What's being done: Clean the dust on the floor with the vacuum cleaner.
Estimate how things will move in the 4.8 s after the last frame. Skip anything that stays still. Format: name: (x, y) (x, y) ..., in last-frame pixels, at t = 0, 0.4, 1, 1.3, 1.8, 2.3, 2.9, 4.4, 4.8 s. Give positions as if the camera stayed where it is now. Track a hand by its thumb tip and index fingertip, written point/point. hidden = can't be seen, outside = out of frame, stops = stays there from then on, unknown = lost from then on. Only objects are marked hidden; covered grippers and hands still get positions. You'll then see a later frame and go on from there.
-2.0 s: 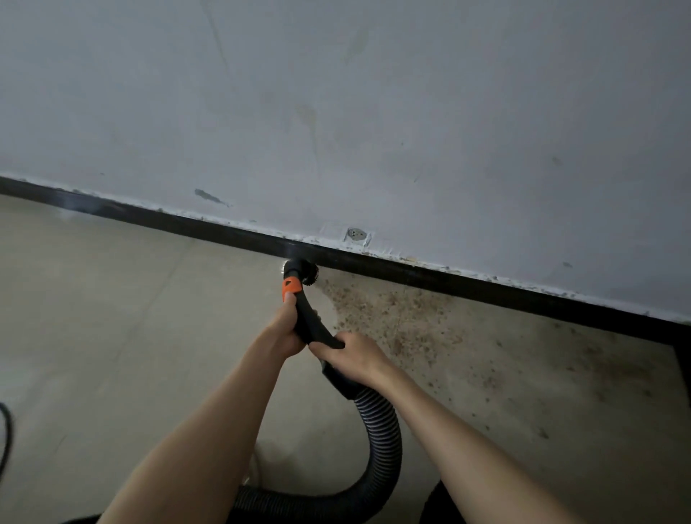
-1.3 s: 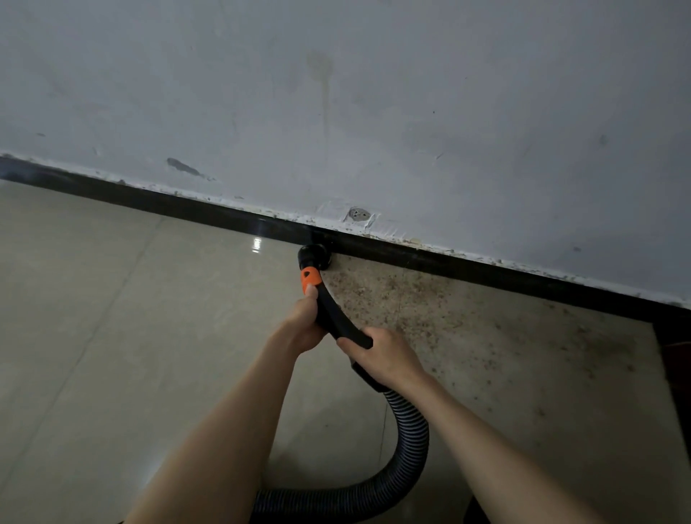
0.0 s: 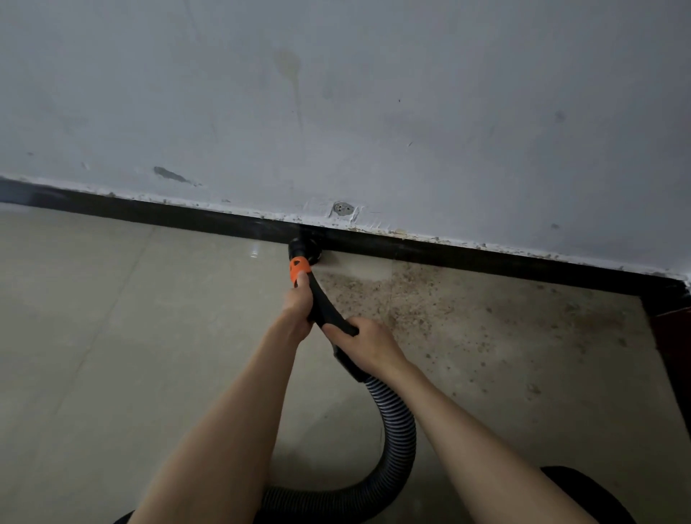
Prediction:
black vacuum hose with orange-collared handle and brush nozzle: (325, 310) (314, 326) (372, 356) (393, 358) (344, 334) (333, 363) (387, 390) (378, 425) (406, 428)
left hand: (305, 272)/(316, 288) (293, 286)/(303, 302) (357, 307)/(360, 326) (382, 309)/(383, 331) (333, 292)/(334, 311) (319, 320)/(322, 339) (378, 340)/(378, 362) (365, 369)/(367, 390) (397, 371)/(395, 394)
right hand: (323, 323)/(337, 344) (311, 337)/(328, 357) (371, 372)/(384, 396) (392, 374)/(400, 398) (345, 349)/(358, 373) (335, 381)/(349, 407) (387, 413)/(399, 438) (379, 451)/(392, 477) (403, 456)/(411, 481)

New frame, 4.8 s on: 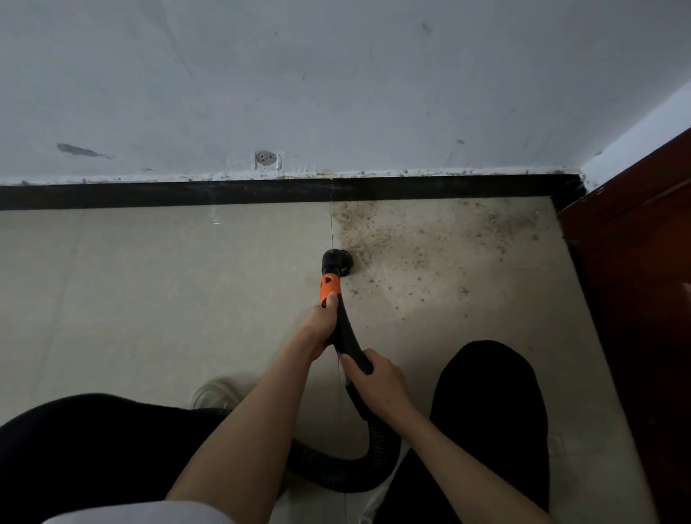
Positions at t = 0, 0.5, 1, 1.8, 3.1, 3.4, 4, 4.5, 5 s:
black vacuum hose with orange-collared handle and brush nozzle: (345, 336) (321, 355) (344, 369) (314, 406) (382, 435) (383, 498) (352, 435) (366, 365) (343, 334)
left hand: (333, 293)/(338, 314) (307, 314)/(314, 334) (334, 327)/(343, 350) (295, 364)/(306, 380) (400, 405)/(395, 417) (409, 471)/(394, 486) (371, 397)/(365, 410) (387, 333)/(375, 349) (363, 303)/(352, 311)
right hand: (341, 354)/(351, 372) (322, 374)/(334, 390) (337, 379)/(343, 399) (312, 415)/(323, 442) (384, 434)/(366, 453) (383, 498)/(339, 514) (354, 427)/(334, 451) (372, 359)/(347, 381) (347, 329)/(321, 347)

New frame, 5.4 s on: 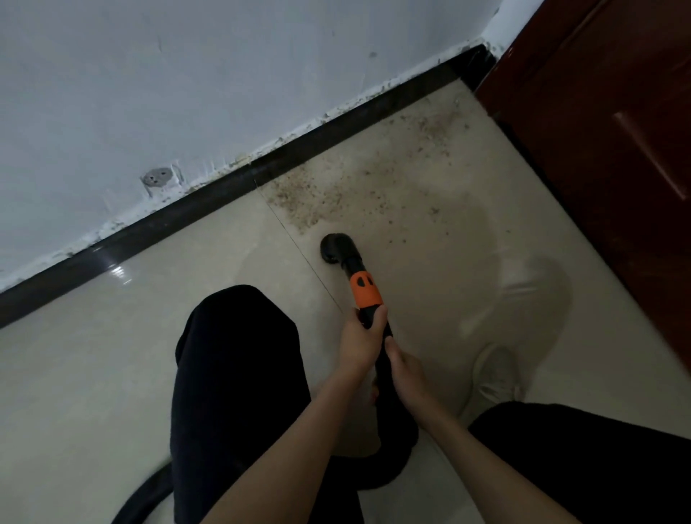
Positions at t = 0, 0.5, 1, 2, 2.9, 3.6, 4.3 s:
black vacuum hose with orange-collared handle and brush nozzle: (382, 348) (397, 368) (344, 302) (339, 259) (364, 247) (390, 238) (371, 251)
left hand: (382, 306)/(374, 315) (398, 324)/(387, 331) (341, 266)/(340, 281) (306, 235)/(320, 235) (325, 216)/(335, 230) (347, 202)/(364, 218) (329, 215)/(346, 228)
right hand: (385, 338)/(372, 369) (399, 359)/(386, 389) (346, 298)/(336, 326) (355, 273)/(368, 287) (379, 260)/(388, 260) (401, 248)/(412, 253) (385, 264)/(395, 265)

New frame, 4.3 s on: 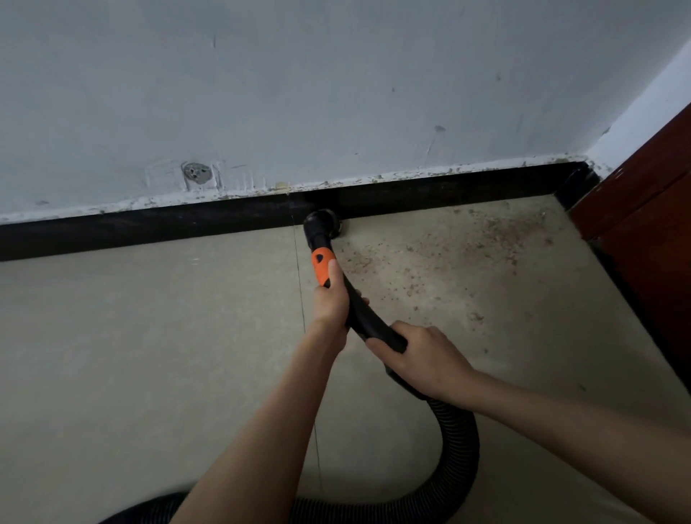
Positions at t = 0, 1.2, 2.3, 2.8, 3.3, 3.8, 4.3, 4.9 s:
black vacuum hose with orange-collared handle and brush nozzle: (363, 319) (353, 373) (420, 323) (345, 326) (359, 371) (415, 350) (428, 332) (371, 349)
left hand: (332, 260)/(348, 283) (315, 315)/(324, 329) (406, 264)/(410, 288) (324, 268)/(332, 291) (337, 305)/(344, 328) (402, 287)/(402, 310) (422, 272)/(417, 293) (360, 288)/(363, 312)
right hand: (367, 336)/(387, 349) (337, 381)/(363, 403) (407, 321)/(418, 359) (330, 328)/(351, 365) (342, 376)/(367, 410) (401, 351)/(415, 390) (414, 331)/(422, 370) (361, 357)/(379, 395)

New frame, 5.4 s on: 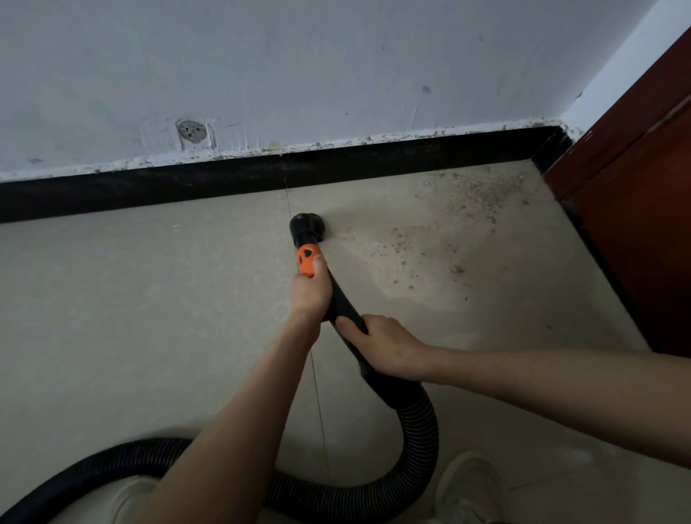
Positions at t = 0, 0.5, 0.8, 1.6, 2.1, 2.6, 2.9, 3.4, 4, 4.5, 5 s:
black vacuum hose with orange-collared handle and brush nozzle: (341, 310) (372, 327) (398, 313) (379, 261) (363, 304) (374, 326) (382, 353) (435, 324) (449, 311) (412, 352) (466, 353)
left hand: (319, 256)/(329, 279) (359, 272)/(364, 296) (390, 257)/(396, 284) (368, 216)/(366, 237) (354, 249)/(353, 271) (362, 274)/(360, 293) (368, 297)/(363, 314) (425, 275)/(424, 294) (442, 265)/(442, 288) (392, 301)/(399, 322) (452, 301)/(458, 327)
right hand: (334, 313)/(355, 348) (364, 338)/(374, 365) (387, 320)/(395, 348) (372, 262)/(381, 289) (359, 315)/(363, 339) (366, 325)/(371, 353) (373, 355)/(378, 388) (433, 322)/(433, 354) (447, 312)/(441, 341) (408, 354)/(417, 391) (463, 354)/(462, 388)

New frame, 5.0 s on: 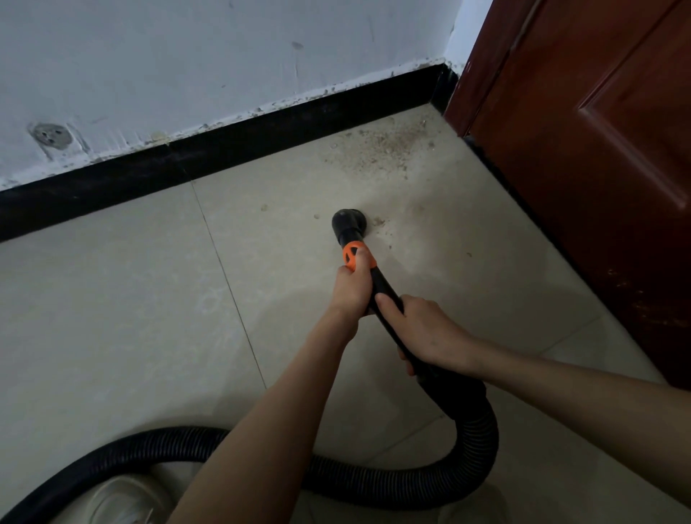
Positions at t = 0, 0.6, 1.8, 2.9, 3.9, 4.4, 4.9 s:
black vacuum hose with orange-collared handle and brush nozzle: (382, 292) (400, 280) (390, 313) (483, 314) (438, 322) (460, 348) (421, 427)
left hand: (362, 248)/(373, 271) (382, 238)/(393, 262) (376, 272)/(371, 287) (494, 270)/(487, 282) (430, 281)/(430, 294) (464, 291)/(463, 323) (423, 384)/(429, 408)
right hand: (374, 292)/(385, 325) (393, 282)/(400, 314) (385, 314)/(391, 356) (500, 289)/(462, 326) (446, 296)/(414, 327) (488, 295)/(475, 328) (408, 332)/(418, 340)

